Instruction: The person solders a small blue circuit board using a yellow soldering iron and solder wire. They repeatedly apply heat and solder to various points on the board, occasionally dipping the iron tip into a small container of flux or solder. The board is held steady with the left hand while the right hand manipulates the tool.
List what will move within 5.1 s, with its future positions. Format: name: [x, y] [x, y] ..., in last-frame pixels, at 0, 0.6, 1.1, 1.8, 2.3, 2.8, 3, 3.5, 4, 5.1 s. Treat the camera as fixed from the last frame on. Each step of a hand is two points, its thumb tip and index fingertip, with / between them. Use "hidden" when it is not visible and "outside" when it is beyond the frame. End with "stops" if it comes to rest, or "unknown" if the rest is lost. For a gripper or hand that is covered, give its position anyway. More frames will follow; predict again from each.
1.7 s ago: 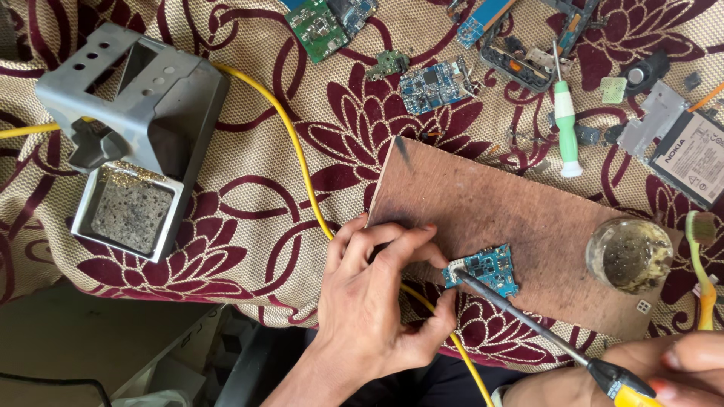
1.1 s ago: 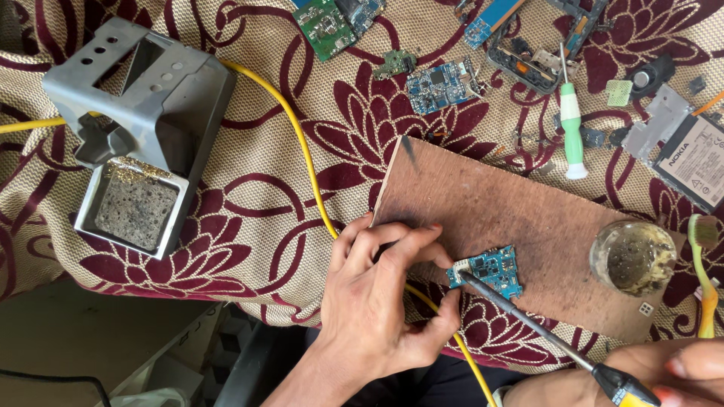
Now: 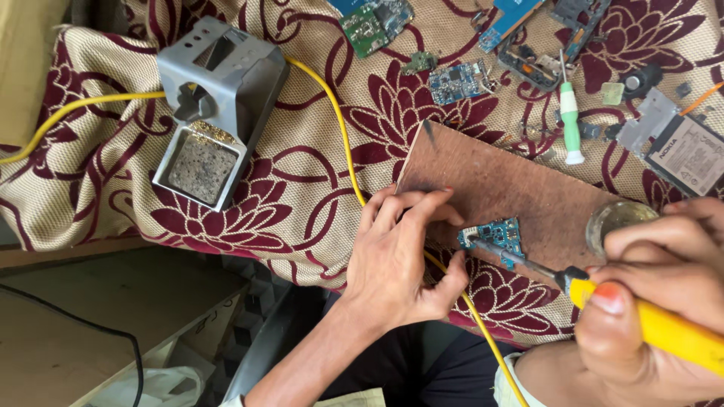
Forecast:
yellow soldering iron: [584, 293] [613, 321] [605, 330] [608, 328] [607, 304] [603, 314] [604, 316] [602, 313] [611, 307] [598, 326]
right hand: [594, 283]/[607, 273] [619, 331]/[635, 313] [613, 331]/[631, 308] [626, 346]/[638, 314] [632, 300]/[619, 271] [618, 328]/[626, 291] [609, 311]/[617, 273] [644, 315]/[633, 284] [654, 313]/[636, 289] [597, 335]/[605, 307]

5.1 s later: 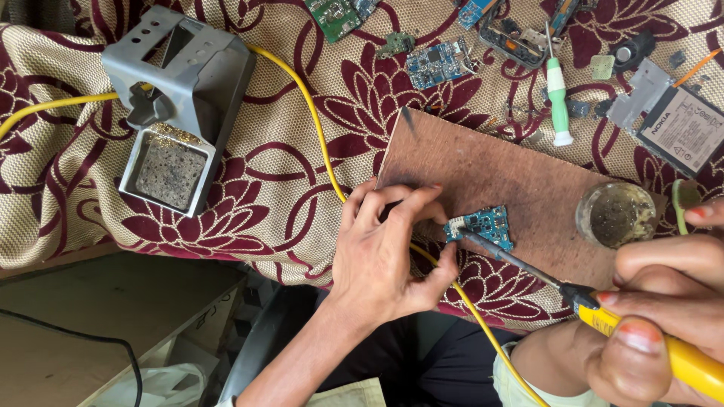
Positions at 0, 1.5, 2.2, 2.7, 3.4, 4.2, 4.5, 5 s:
yellow soldering iron: [595, 314] hidden outside outside outside outside outside outside
small blue circuit board with SIM slot: [482, 227] [491, 222] stops
left hand: [448, 249]/[434, 189] [451, 234]/[429, 187] stops

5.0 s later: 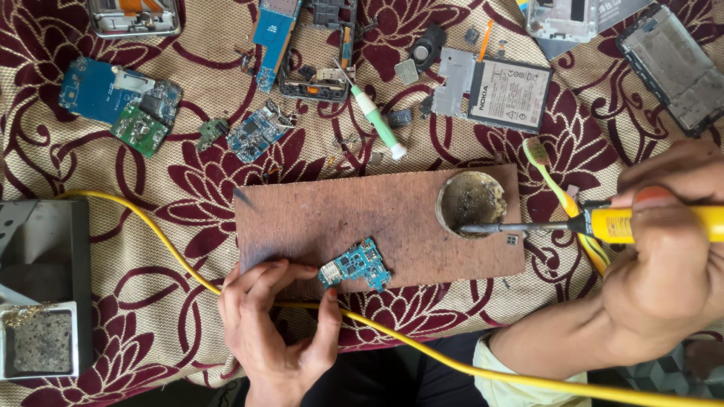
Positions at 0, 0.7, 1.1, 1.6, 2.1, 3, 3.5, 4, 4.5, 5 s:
yellow soldering iron: [609, 224] [642, 236] [582, 278] [555, 302] [528, 292] [504, 293] [501, 298] [497, 300] [503, 301] [508, 305]
right hand: [672, 189]/[657, 191] [623, 245]/[608, 238] [579, 254]/[571, 249] [568, 288]/[565, 276] [549, 294]/[547, 260] [515, 299]/[518, 257] [514, 298]/[520, 260] [500, 304]/[506, 260] [508, 300]/[516, 262] [511, 304]/[520, 267]

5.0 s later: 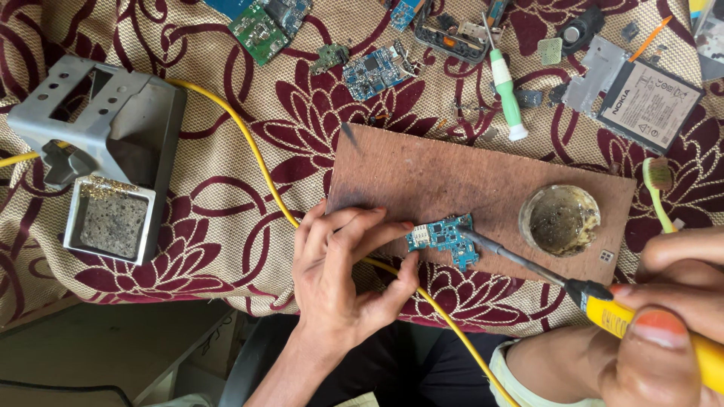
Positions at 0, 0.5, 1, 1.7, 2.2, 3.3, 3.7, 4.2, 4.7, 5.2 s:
yellow soldering iron: [603, 312] [600, 304] [603, 301] [610, 314] [611, 313] [616, 303] [621, 314] [701, 337] [700, 289] [689, 346]
left hand: [410, 253]/[377, 212] [409, 253]/[376, 210] [409, 253]/[376, 210] [409, 254]/[377, 211] [408, 253]/[377, 212] [409, 253]/[377, 212] [409, 252]/[378, 211] [414, 258]/[385, 209] [412, 252]/[407, 218] [408, 254]/[399, 218]
right hand: [611, 312]/[627, 277] [605, 316]/[623, 270] [607, 307]/[627, 283] [613, 304]/[631, 293] [625, 310]/[639, 295] [653, 309]/[646, 305] [659, 327]/[652, 302] [703, 353]/[688, 329] [715, 356]/[692, 336] [708, 348]/[680, 332]

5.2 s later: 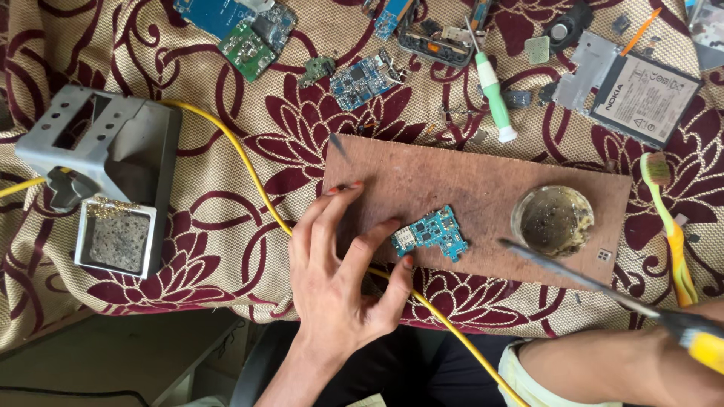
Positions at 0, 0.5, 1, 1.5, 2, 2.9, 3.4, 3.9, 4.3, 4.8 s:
yellow soldering iron: [706, 347] [646, 325] [641, 311] [611, 312] [599, 304] outside [719, 263] [707, 254] [679, 255] [666, 267]
left hand: [403, 260]/[393, 224] [402, 261]/[391, 230] [401, 260]/[390, 233] [401, 260]/[391, 233] [400, 258]/[392, 232] [398, 256]/[386, 229] [394, 253]/[385, 225] [389, 254]/[385, 224] [392, 252]/[387, 222] [513, 292]/[410, 221]
right hand: outside/[696, 332] [703, 350]/[688, 325] [680, 342]/[675, 309] [639, 320]/[644, 297] [606, 318]/[629, 288] [665, 358]/[672, 308] [701, 316]/[700, 278] outside/[714, 246] outside/[709, 234] [708, 249]/[717, 251]

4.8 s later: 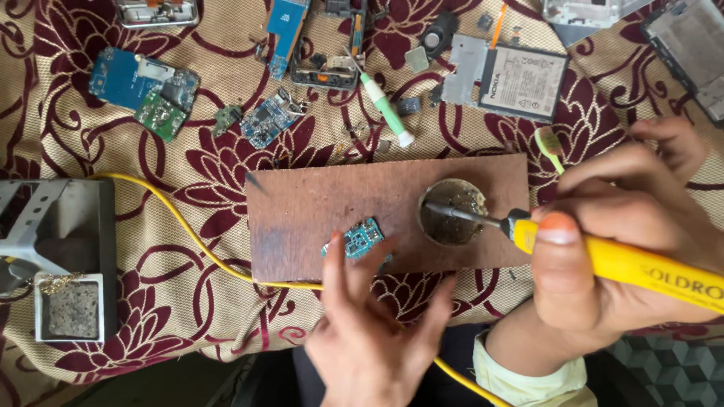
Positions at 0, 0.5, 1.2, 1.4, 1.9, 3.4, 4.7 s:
yellow soldering iron: [528, 236] [535, 231] [526, 238] [525, 229] [661, 224] [503, 293] [431, 307]
small round flux container: [452, 211] [452, 197] stops
left hand: [442, 285]/[330, 237] [459, 240]/[333, 190] [458, 232]/[336, 175] [459, 232]/[339, 172] [396, 259]/[273, 197] [336, 288]/[316, 280] [342, 286]/[330, 270]
right hand: [547, 214]/[568, 214] [552, 206]/[567, 206] [535, 228]/[543, 204] [530, 215]/[538, 196] [716, 216]/[670, 208] [529, 276]/[524, 253] [457, 304]/[461, 278]

